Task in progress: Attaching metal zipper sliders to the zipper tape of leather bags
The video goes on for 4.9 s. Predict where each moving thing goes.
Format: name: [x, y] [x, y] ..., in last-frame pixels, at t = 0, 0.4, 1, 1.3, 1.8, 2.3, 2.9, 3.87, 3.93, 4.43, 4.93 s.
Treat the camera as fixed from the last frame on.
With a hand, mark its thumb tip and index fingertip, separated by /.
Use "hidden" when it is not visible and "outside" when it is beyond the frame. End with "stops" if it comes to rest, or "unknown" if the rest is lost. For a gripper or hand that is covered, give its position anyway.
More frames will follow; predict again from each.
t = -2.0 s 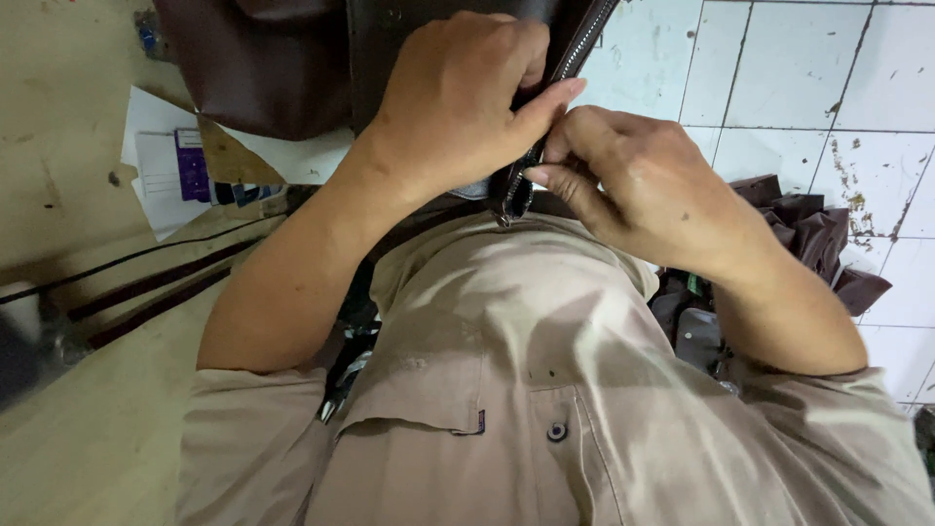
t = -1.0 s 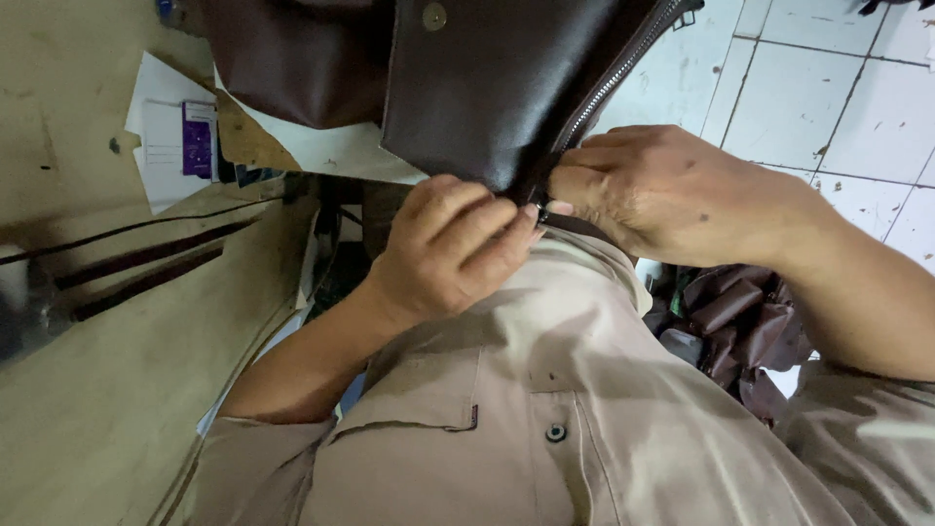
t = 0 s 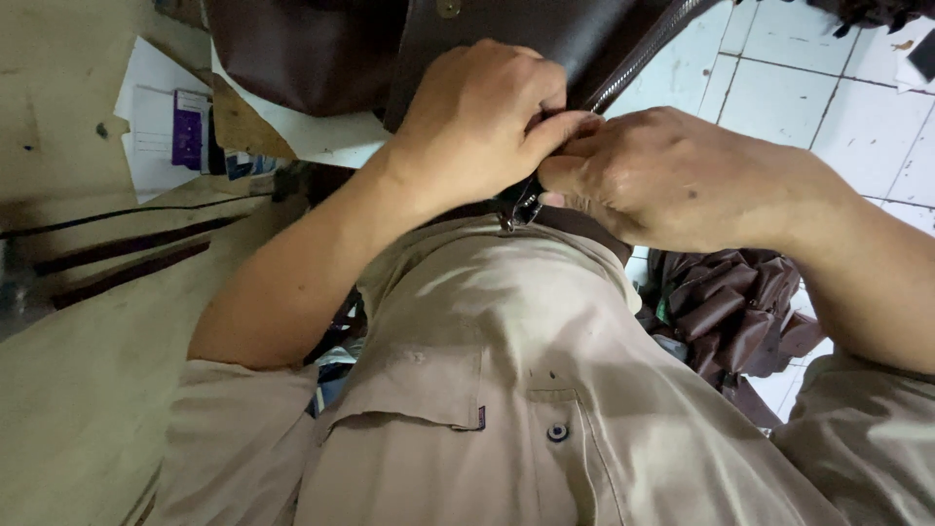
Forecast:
brown leather zipper bag: [533, 51] [552, 48] [509, 50] [513, 10] [554, 40] [531, 108] [577, 115] [787, 413] [795, 423] [785, 349] hidden
left hand: [592, 121]/[537, 125] [589, 116]/[548, 121] [538, 193]/[490, 159] [474, 150]/[456, 124] [395, 152]/[402, 102] [399, 126]/[367, 86] [507, 219]/[484, 169] [594, 193]/[603, 159] [580, 181]/[589, 149] [268, 62]/outside outside
right hand: [594, 204]/[611, 206] [564, 209]/[585, 215] [537, 169]/[570, 166] [578, 101]/[618, 105] [691, 86]/[699, 80] [697, 56]/[670, 67] [655, 191]/[710, 136] unknown

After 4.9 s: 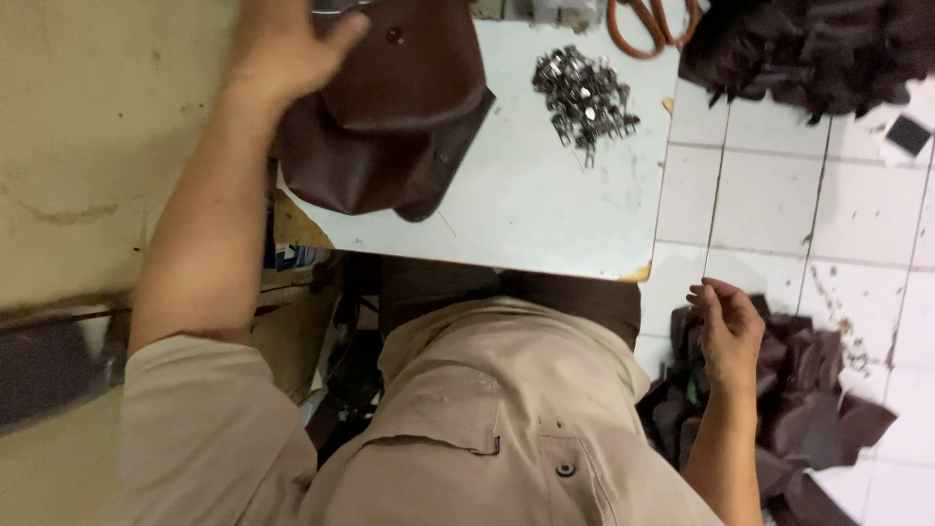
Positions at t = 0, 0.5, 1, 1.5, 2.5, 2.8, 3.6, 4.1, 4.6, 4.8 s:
brown leather zipper bag: [402, 61] [390, 64] [396, 69] [389, 230] [536, 262] [553, 253] [527, 247] [519, 254] [509, 258] [505, 257]
metal zipper slider: hidden hidden hidden hidden hidden hidden [615, 124] [621, 125] [631, 116] [643, 110]
left hand: [361, 20]/outside [387, 68]/[344, 34] [374, 60]/[332, 34] [526, 286]/[533, 275] [548, 155]/[528, 156] [542, 161]/[514, 165] [516, 151]/[514, 135] [519, 151]/[522, 137] [533, 153]/[534, 137] [536, 151]/[543, 134]
right hand: [709, 290]/[705, 284] [585, 192]/[577, 189] [474, 131]/[489, 86] [493, 170]/[448, 144] [581, 143]/[585, 174] [633, 118]/[579, 124] [627, 127]/[627, 123] [627, 131]/[628, 122] [639, 121]/[656, 109] [645, 123]/[668, 111]

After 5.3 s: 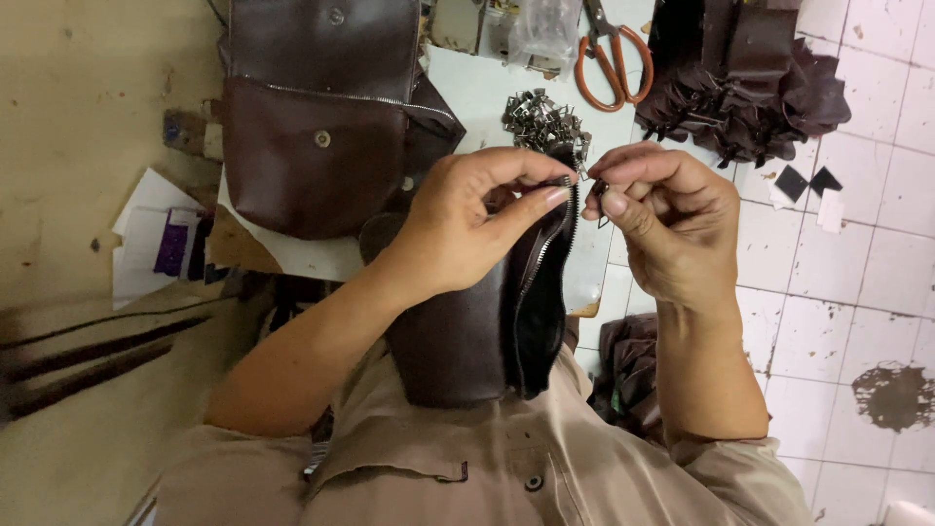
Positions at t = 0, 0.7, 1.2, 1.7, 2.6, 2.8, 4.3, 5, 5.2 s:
brown leather zipper bag: [475, 307] [491, 286] [474, 295] [506, 287] [539, 275] [561, 260] [575, 270] [472, 309] [436, 316]
metal zipper slider: [600, 196] [572, 174] [472, 202] [531, 196] [592, 214] [610, 246] [609, 285] [506, 321] [481, 317]
left hand: [565, 195]/[573, 182] [562, 197]/[565, 186] [475, 243]/[468, 223] [531, 214]/[528, 197] [576, 218]/[584, 205] [597, 262]/[601, 264] [605, 282]/[605, 286] [494, 331]/[493, 328] [469, 326]/[474, 325]
right hand: [606, 202]/[612, 181] [585, 174]/[591, 155] [482, 200]/[481, 177] [550, 193]/[540, 189] [621, 229]/[609, 206] [627, 235]/[638, 232] [619, 291]/[631, 286] [527, 331]/[533, 320] [501, 323]/[513, 315]

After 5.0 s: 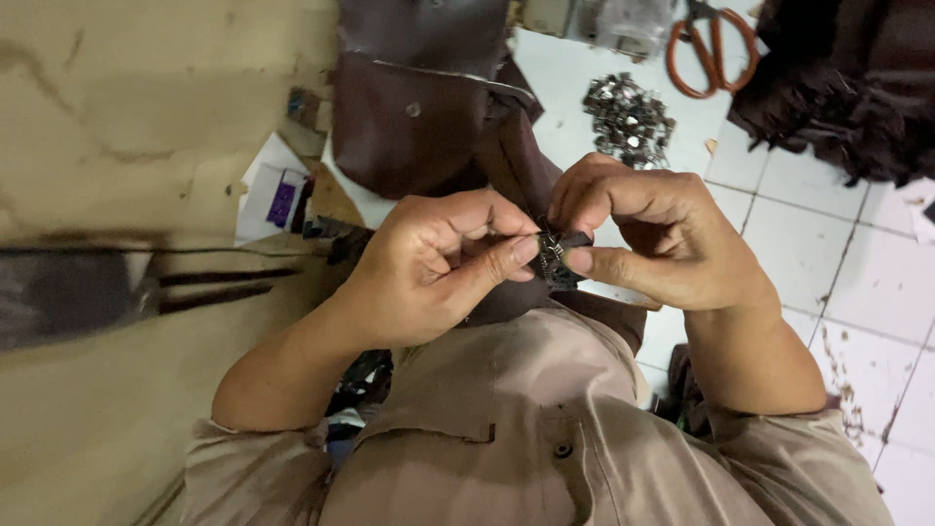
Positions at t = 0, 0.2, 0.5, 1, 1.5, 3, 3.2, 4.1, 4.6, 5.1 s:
brown leather zipper bag: [519, 234] [487, 240] [514, 212] [528, 195] [530, 217] [541, 219] stops
metal zipper slider: [549, 248] [527, 245] [545, 249] [564, 227] [574, 215] [581, 214] [583, 215] [584, 225] [593, 236] [597, 235]
left hand: [535, 251]/[536, 253] [514, 248]/[519, 251] [533, 250]/[534, 251] [551, 227]/[555, 224] [548, 198]/[564, 211] [574, 207]/[579, 218] [574, 210]/[582, 216] [566, 185]/[578, 212] [589, 229]/[586, 229] [591, 227]/[589, 228]
right hand: [568, 261]/[576, 255] [546, 255]/[558, 251] [560, 258]/[565, 251] [571, 247]/[594, 210] [585, 233]/[597, 218] [593, 227]/[620, 238] [593, 227]/[622, 237] [596, 231]/[607, 229] stops

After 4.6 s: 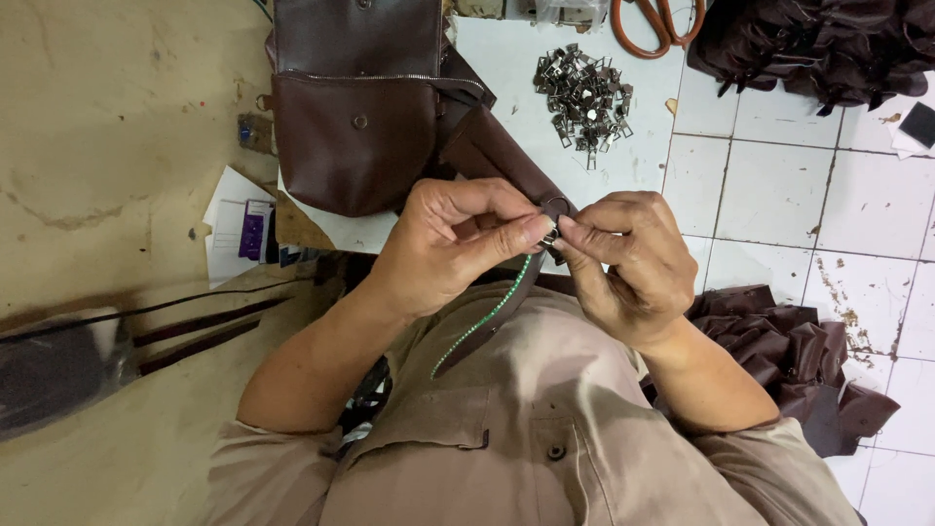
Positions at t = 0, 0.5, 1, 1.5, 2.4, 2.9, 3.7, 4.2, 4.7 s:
brown leather zipper bag: [497, 226] [496, 226] [502, 236] [468, 234] [460, 271] [470, 197] [406, 144] [447, 133] [473, 118]
metal zipper slider: [551, 234] [555, 233] [555, 211] [534, 209] [478, 192] [481, 163] [462, 202] [514, 147] [531, 159]
left hand: [544, 228]/[543, 228] [546, 226]/[545, 226] [545, 203]/[546, 197] [508, 188]/[510, 194] [478, 155]/[454, 194] [441, 114]/[435, 138] outside [522, 213]/[507, 172] [561, 220]/[536, 192]
right hand: [552, 221]/[560, 229] [552, 228]/[562, 225] [564, 218]/[569, 212] [538, 222]/[536, 235] [489, 225]/[477, 222] [494, 189]/[476, 182] [480, 206]/[456, 202] [527, 134]/[519, 141] [540, 150]/[534, 157]

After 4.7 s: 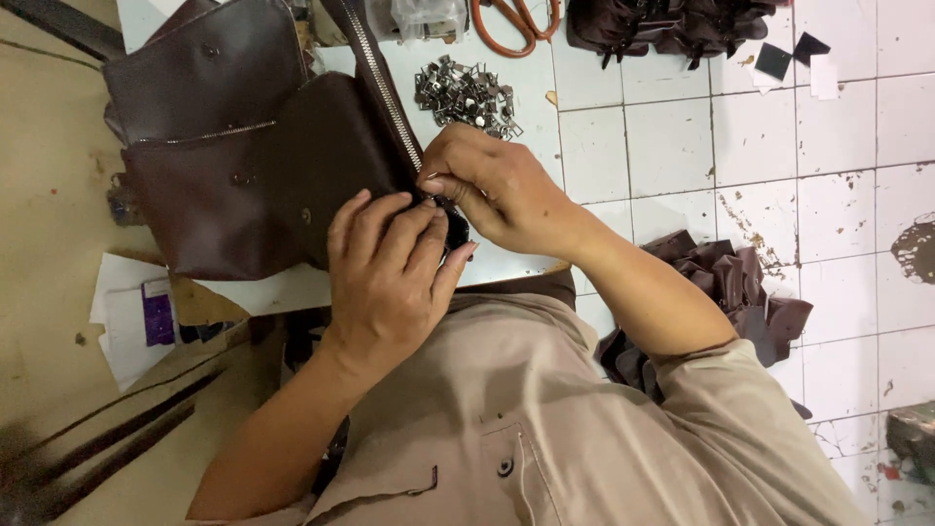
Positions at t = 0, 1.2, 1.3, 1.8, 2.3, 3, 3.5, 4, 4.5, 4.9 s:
brown leather zipper bag: [358, 161] [348, 156] [358, 155] [362, 168] [364, 172] [383, 164] [361, 153] [361, 156] [366, 159] [382, 160]
metal zipper slider: [427, 190] [436, 207] [436, 211] [443, 203] [444, 204] [442, 202] [435, 222] [433, 226] [433, 234] [438, 237]
left hand: [475, 239]/[443, 217] [472, 266]/[427, 155] [475, 263]/[428, 150] [443, 255]/[443, 240] [441, 236]/[438, 239] [456, 138]/[420, 158] [443, 229]/[425, 218] [434, 237]/[424, 239] [451, 156]/[406, 173] [440, 158]/[415, 173]
right hand: [433, 180]/[430, 186] [442, 200]/[450, 208] [447, 202]/[453, 210] [458, 185]/[451, 197] [454, 185]/[453, 199] [452, 184]/[453, 202] [450, 202]/[446, 216] [440, 200]/[444, 223] [447, 213]/[443, 228] [448, 222]/[449, 240]

